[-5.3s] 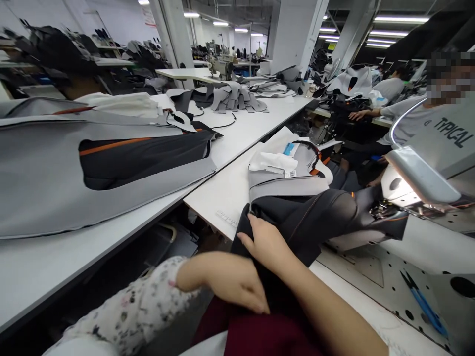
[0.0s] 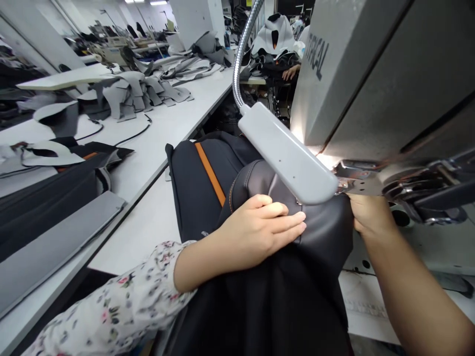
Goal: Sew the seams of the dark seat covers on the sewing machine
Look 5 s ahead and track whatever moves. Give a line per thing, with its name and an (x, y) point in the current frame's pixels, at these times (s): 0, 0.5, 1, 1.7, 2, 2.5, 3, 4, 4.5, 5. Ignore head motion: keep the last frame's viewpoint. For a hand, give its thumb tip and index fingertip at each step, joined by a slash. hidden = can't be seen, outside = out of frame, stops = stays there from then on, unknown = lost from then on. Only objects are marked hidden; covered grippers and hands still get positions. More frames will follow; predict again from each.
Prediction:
dark seat cover with orange stripe: (263, 252) (260, 246) (251, 245) (249, 264) (249, 262) (259, 258) (264, 250) (269, 227) (268, 217) (269, 214)
left hand: (288, 230)/(303, 226) (289, 214)/(304, 222) outside (274, 251)/(276, 257) (272, 256)/(274, 258) (274, 244)/(274, 250) (288, 240)/(288, 243) (299, 282)/(294, 291) (303, 258)/(302, 265) (308, 240)/(302, 246)

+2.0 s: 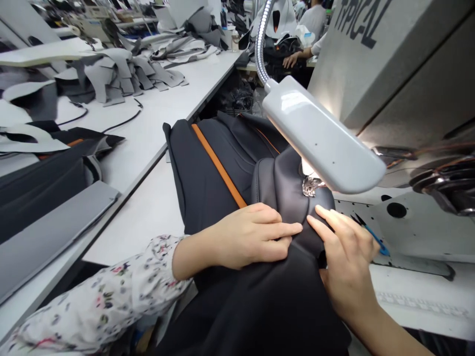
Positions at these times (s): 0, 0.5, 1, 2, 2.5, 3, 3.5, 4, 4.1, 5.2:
dark seat cover with orange stripe: (256, 252) (266, 249) (271, 241) (273, 218) (271, 209) (277, 205) (268, 209) (263, 203) (264, 203) (268, 195)
left hand: (280, 246)/(280, 248) (283, 235)/(280, 241) (297, 231)/(295, 234) (307, 271)/(302, 279) (311, 248)/(310, 255) (318, 231)/(309, 236) (297, 249)/(316, 254) (303, 294)/(293, 289) (303, 293)/(299, 289) (295, 235)/(302, 229)
right hand: (322, 247)/(311, 217) (338, 225)/(318, 210) (341, 200)/(320, 191) (322, 185)/(317, 194) (306, 178)/(309, 178) unknown

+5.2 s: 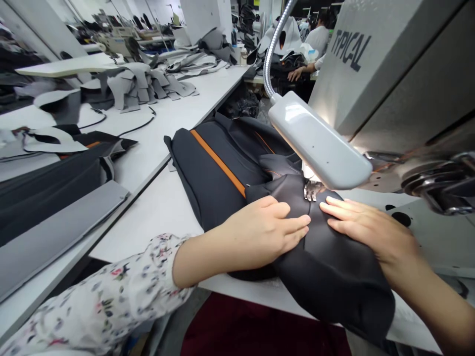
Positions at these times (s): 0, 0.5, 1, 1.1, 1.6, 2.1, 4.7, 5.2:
dark seat cover with orange stripe: (271, 198) (271, 192) (256, 189) (254, 188) (256, 190) (260, 188) (289, 207) (285, 209)
left hand: (296, 237)/(304, 233) (308, 214)/(308, 215) (283, 258)/(284, 264) (288, 273)/(296, 263) (296, 242)/(295, 244) (292, 226)/(287, 233) (323, 199)/(314, 193) (318, 205)/(316, 199)
right hand: (343, 234)/(327, 228) (351, 202)/(333, 205) unknown

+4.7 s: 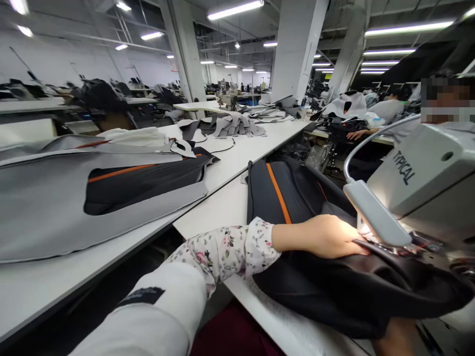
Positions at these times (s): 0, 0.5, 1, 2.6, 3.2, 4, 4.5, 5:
dark seat cover with orange stripe: (334, 252) (329, 252) (316, 229) (322, 240) (282, 274) (282, 263) stops
left hand: (372, 256)/(361, 249) (365, 260)/(362, 256) (355, 277)/(343, 277) (394, 292)/(352, 265) (343, 261)/(353, 266) (356, 268)/(359, 271) (357, 267)/(357, 269) (351, 267)/(356, 272)

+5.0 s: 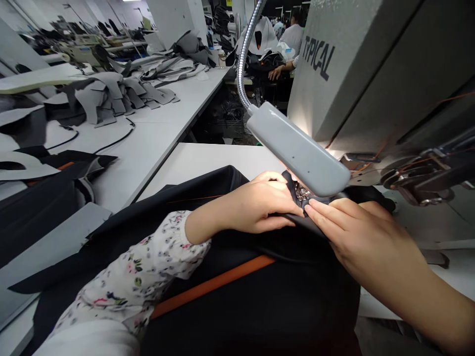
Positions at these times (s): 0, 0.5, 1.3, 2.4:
dark seat cover with orange stripe: (230, 262) (230, 269) (228, 288) (231, 292)
left hand: (299, 223)/(305, 222) (301, 225)/(304, 220) (313, 229)/(319, 219) (272, 244)/(259, 238)
right hand: (340, 223)/(309, 211) (338, 220)/(311, 212) (337, 208)/(311, 196) (297, 241)/(294, 229)

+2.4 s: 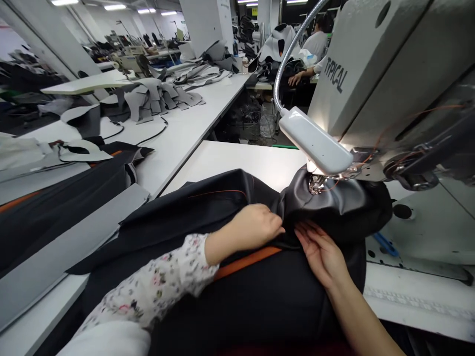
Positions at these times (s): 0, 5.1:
dark seat cover with orange stripe: (245, 267) (252, 231)
left hand: (283, 231)/(271, 225) (313, 224)/(321, 212)
right hand: (307, 231)/(304, 223) (327, 263)/(328, 254)

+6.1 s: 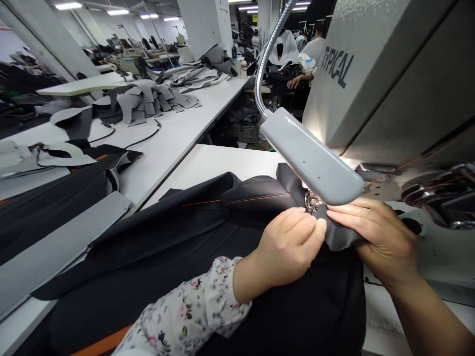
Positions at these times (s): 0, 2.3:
dark seat cover with orange stripe: (230, 252) (249, 240)
left hand: (320, 233)/(329, 224) (143, 136)/(164, 133)
right hand: (349, 220)/(329, 214) (344, 302)/(323, 267)

